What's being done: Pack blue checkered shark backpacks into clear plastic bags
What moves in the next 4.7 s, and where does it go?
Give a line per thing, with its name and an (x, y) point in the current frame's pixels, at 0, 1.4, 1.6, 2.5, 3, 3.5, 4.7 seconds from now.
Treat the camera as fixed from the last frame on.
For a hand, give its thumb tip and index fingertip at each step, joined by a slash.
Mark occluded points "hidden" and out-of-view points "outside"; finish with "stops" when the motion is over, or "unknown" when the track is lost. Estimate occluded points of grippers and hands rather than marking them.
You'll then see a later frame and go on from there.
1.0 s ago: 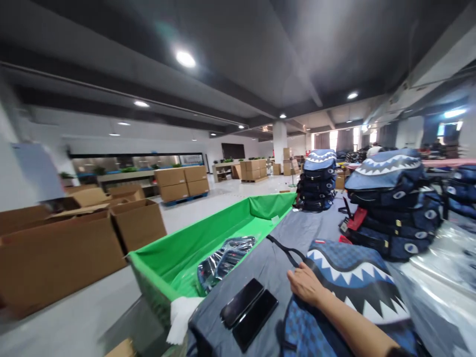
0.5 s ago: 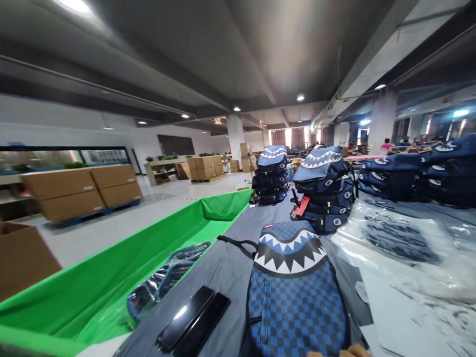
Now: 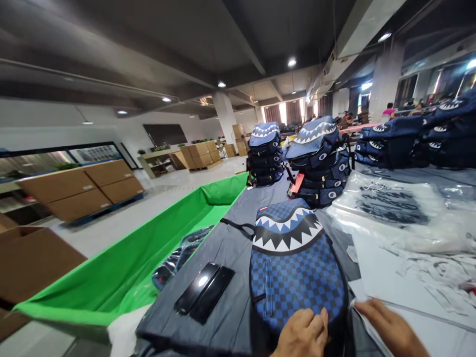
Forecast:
blue checkered shark backpack: (296, 268) (295, 248) (298, 259) (295, 266) (303, 267) (283, 262) (276, 262)
left hand: (329, 326)/(329, 318) (361, 298)/(349, 296) (340, 342)/(332, 336) outside (267, 296)/(277, 289) outside outside/(367, 316)

